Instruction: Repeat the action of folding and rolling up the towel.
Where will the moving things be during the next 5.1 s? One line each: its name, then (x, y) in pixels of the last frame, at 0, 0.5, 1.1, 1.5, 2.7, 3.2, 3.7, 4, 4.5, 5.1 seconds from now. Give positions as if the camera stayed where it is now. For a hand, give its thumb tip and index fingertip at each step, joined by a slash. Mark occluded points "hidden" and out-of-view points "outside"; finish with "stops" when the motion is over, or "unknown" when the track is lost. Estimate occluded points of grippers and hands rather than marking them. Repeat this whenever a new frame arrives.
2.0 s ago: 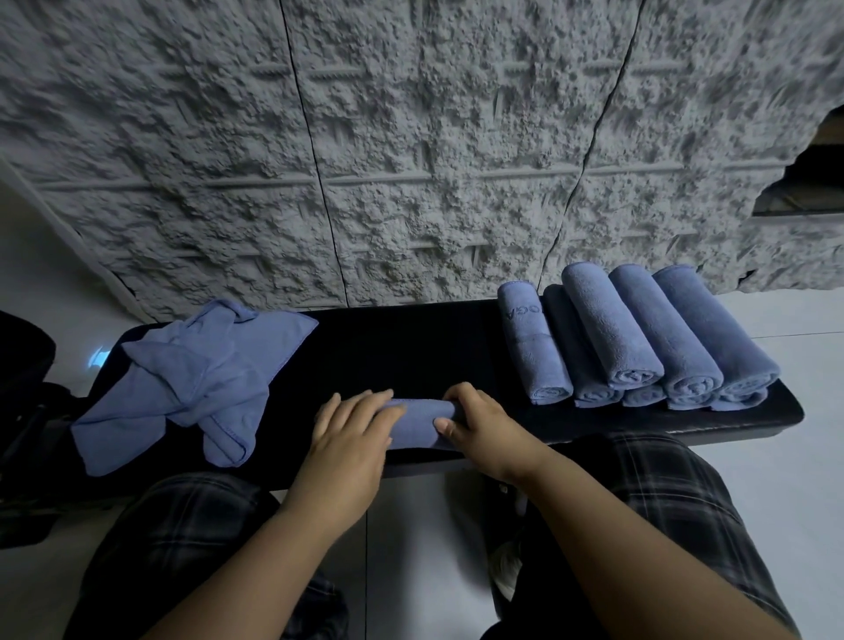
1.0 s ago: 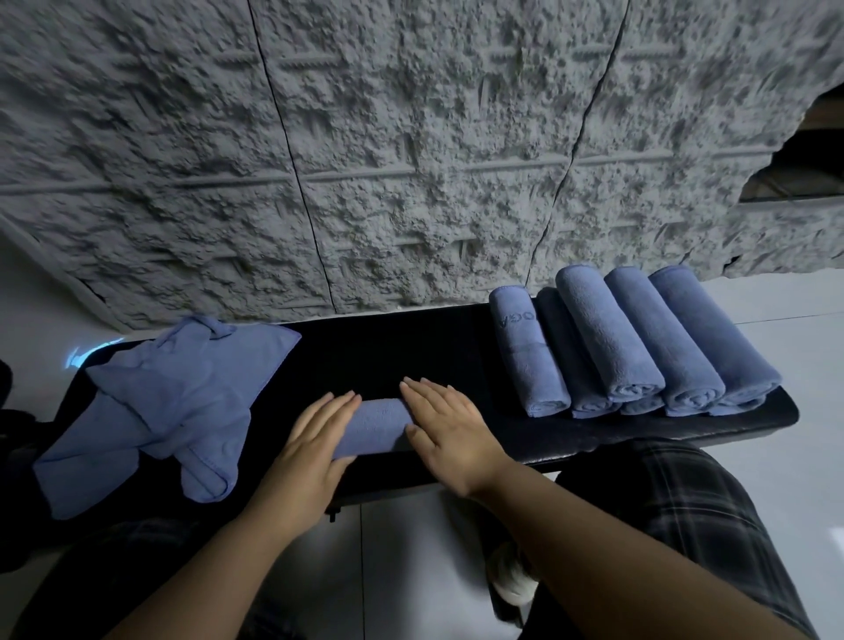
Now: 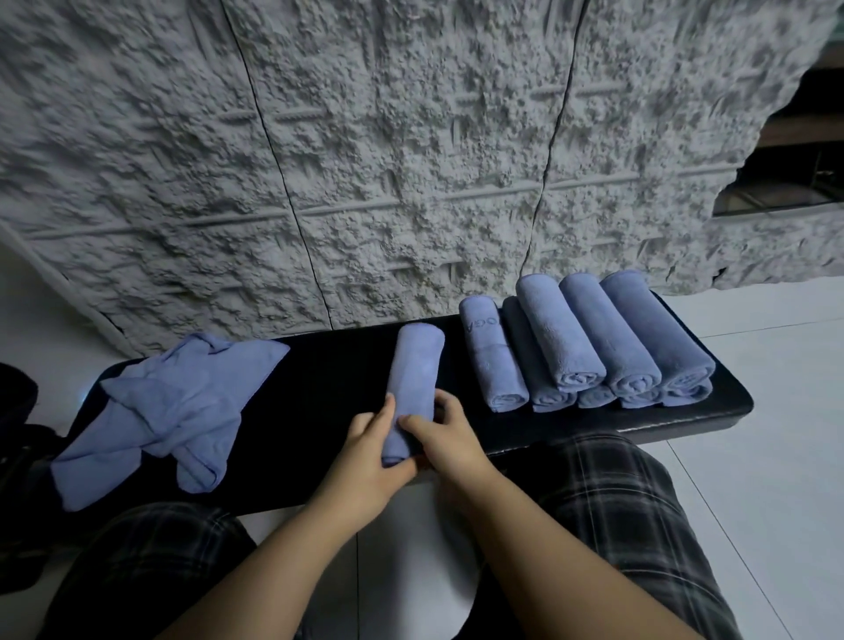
blue towel: (413, 389) (486, 323) (514, 332) (523, 333) (523, 333) (523, 333) (523, 333) (523, 333) (523, 333) hidden
blue towel: (171, 410) (171, 410) (171, 410) (171, 410) (303, 411) (316, 416) (351, 416) (346, 465) (294, 398) (224, 563)
left hand: (416, 454)/(386, 387) (487, 369)/(479, 326) (515, 384)/(512, 345) (377, 408)/(381, 371) (366, 465)/(378, 454) (334, 508)/(330, 482) (291, 461)/(304, 451) (237, 441)/(246, 436) outside unknown
right hand: (399, 420)/(415, 397) (493, 341)/(486, 347) (544, 374)/(562, 364) (457, 375)/(473, 356) (360, 474)/(356, 442) (401, 466)/(374, 451) (374, 489)/(397, 453) (448, 392)/(453, 429) (572, 116)/(568, 193) unknown

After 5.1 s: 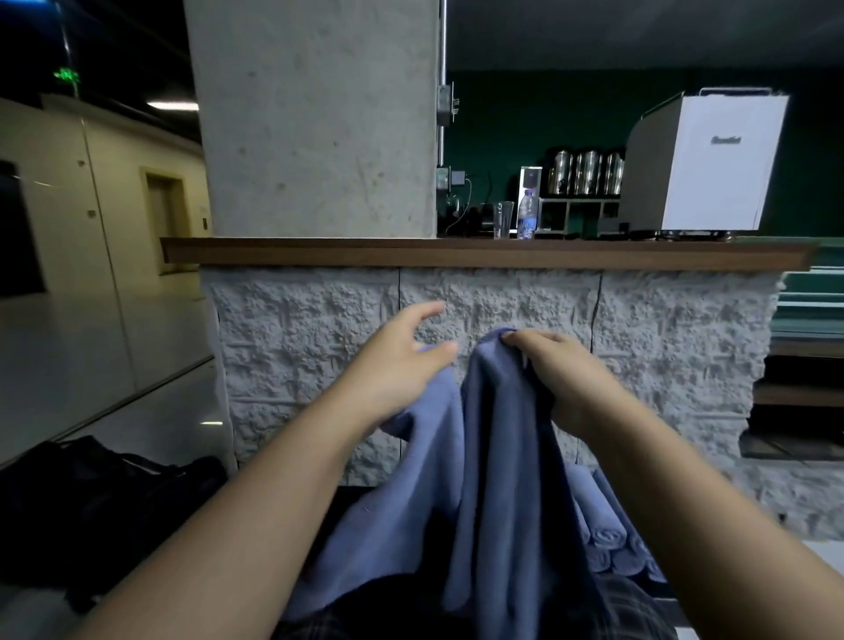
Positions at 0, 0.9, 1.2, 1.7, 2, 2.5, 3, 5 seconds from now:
blue towel: (462, 482) (409, 493) (390, 536) (465, 551) (433, 553) (442, 561) (456, 573) (458, 508)
left hand: (457, 338)/(451, 298) (321, 347)/(331, 341) (352, 386)/(346, 365) (446, 451)/(453, 436) (437, 422)/(431, 430) (449, 421)/(445, 431) (465, 415)/(453, 423) (344, 396)/(339, 414)
right hand: (500, 335)/(491, 354) (500, 425)/(509, 446) (478, 423)/(479, 444) (455, 431)/(437, 429) (450, 430)/(422, 436) (448, 450)/(409, 452) (453, 428)/(436, 446) (595, 428)/(577, 436)

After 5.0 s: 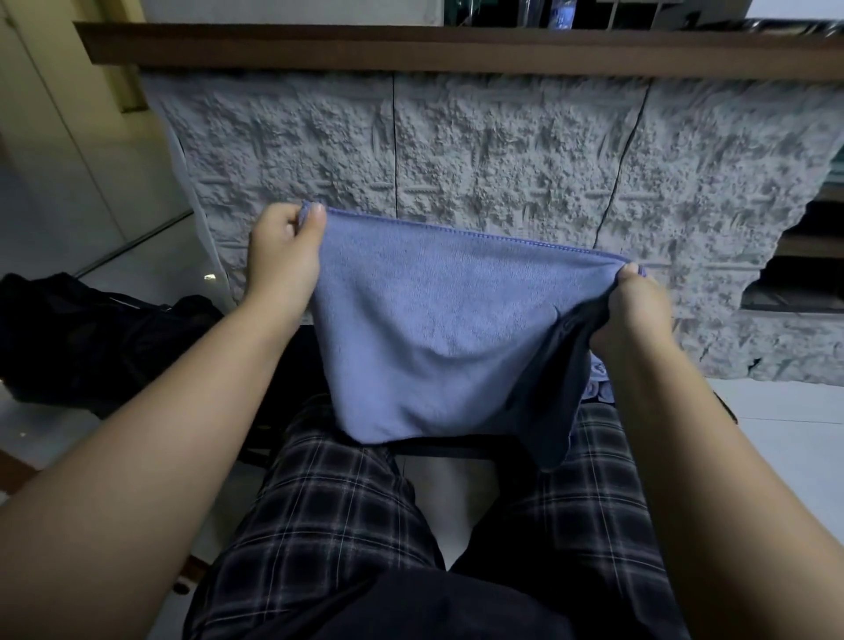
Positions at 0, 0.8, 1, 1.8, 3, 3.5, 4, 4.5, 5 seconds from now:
blue towel: (455, 337) (459, 390) (439, 400) (453, 390) (433, 373) (441, 354) (438, 366) stops
left hand: (319, 208)/(314, 228) (454, 253)/(458, 252) (459, 253)/(453, 245) (457, 273)/(467, 255) (394, 319)/(381, 324) (414, 298)/(412, 287) (434, 426)/(428, 380) (425, 406)/(437, 375) (416, 436)/(428, 388)
right hand: (619, 256)/(594, 268) (466, 251)/(455, 279) (461, 253)/(450, 285) (473, 267)/(460, 259) (486, 328)/(488, 345) (483, 310)/(482, 293) (474, 416)/(471, 403) (477, 401)/(484, 395) (482, 427)/(496, 420)

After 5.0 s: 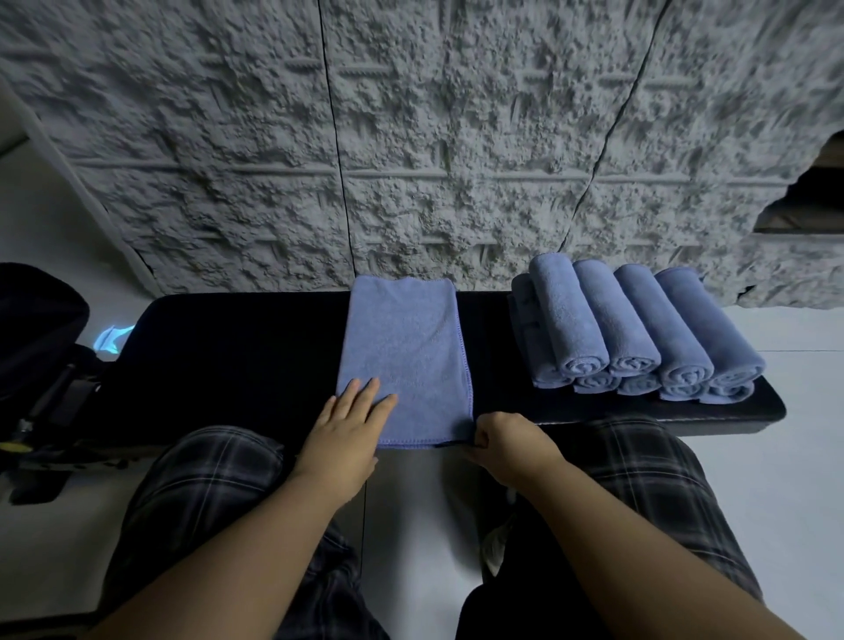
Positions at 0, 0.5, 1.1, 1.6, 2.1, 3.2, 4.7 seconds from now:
left hand: (373, 461)/(387, 391) (381, 445)/(384, 441) (357, 402)/(356, 406) (344, 463)/(362, 439) (361, 413)/(361, 402) (373, 434)/(380, 415) (377, 416)/(383, 388)
right hand: (465, 446)/(486, 445) (422, 474)/(424, 434) (448, 405)/(452, 401) (452, 431)/(449, 430) (460, 421)/(454, 422) (440, 447)/(429, 421) (446, 424)/(436, 393)

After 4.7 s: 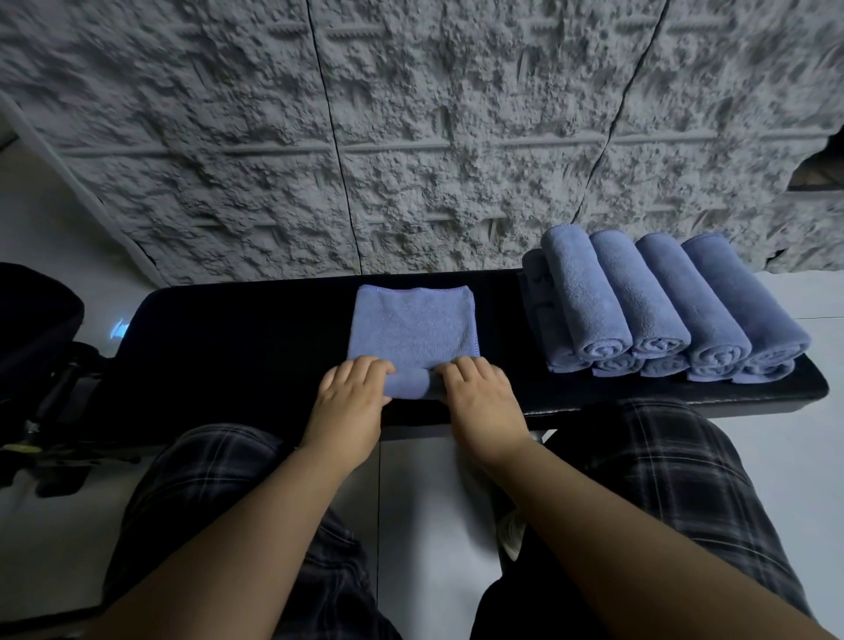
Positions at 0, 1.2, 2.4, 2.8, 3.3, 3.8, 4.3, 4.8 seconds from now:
blue towel: (413, 348) (416, 358) (419, 377) (416, 370) (418, 392) (413, 378) (413, 372) (413, 371)
left hand: (383, 408)/(388, 379) (387, 418)/(391, 377) (362, 384)/(388, 382) (392, 392)/(390, 364) (392, 382)/(398, 380) (408, 436)/(417, 370) (417, 389)/(420, 334) (379, 406)/(401, 367)
right hand: (456, 414)/(444, 382) (459, 412)/(454, 379) (460, 363)/(465, 365) (440, 376)/(451, 372) (448, 388)/(447, 376) (455, 354)/(462, 357) (430, 385)/(437, 359) (449, 364)/(429, 343)

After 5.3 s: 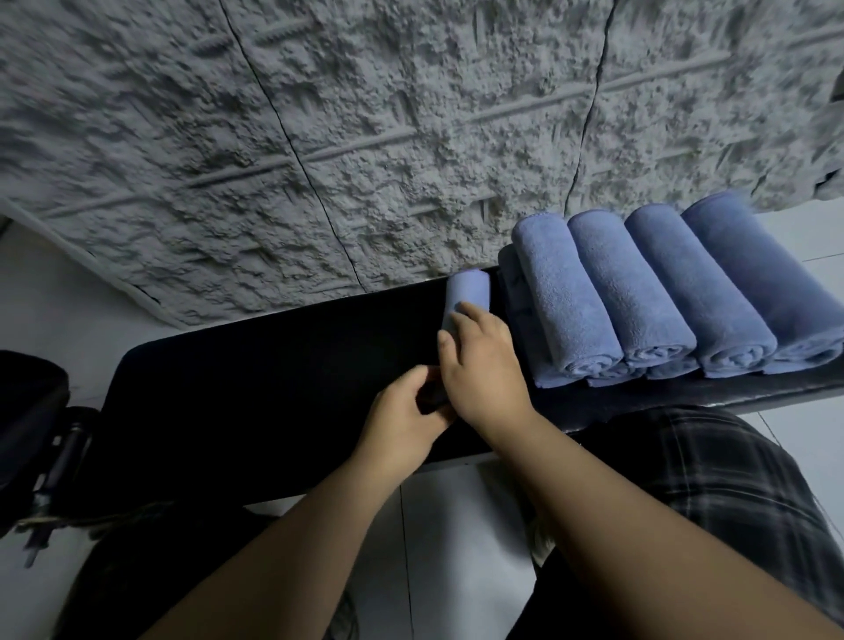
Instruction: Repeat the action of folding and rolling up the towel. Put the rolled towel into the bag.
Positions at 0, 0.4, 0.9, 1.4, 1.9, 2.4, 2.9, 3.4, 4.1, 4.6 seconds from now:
blue towel: (462, 323) (489, 308) (467, 318) (472, 313) (485, 307) (493, 318) stops
black duffel bag: (28, 406) (28, 406) (28, 406) (28, 406) (28, 406) (28, 406) (28, 406) outside outside (96, 416)
left hand: (462, 404)/(458, 382) (479, 395)/(481, 378) (469, 403)/(471, 367) (463, 385)/(468, 352) (470, 392)/(484, 356) (292, 444)/(281, 400) (133, 443)/(116, 408) outside outside (209, 306)/(207, 319)
right hand: (443, 328)/(454, 308) (455, 321)/(481, 291) (464, 345)/(467, 297) (468, 334)/(479, 293) (475, 337)/(481, 298) (365, 425)/(367, 374) (211, 467)/(220, 406) (192, 480)/(206, 392) (186, 460)/(211, 415) (220, 302)/(217, 332)

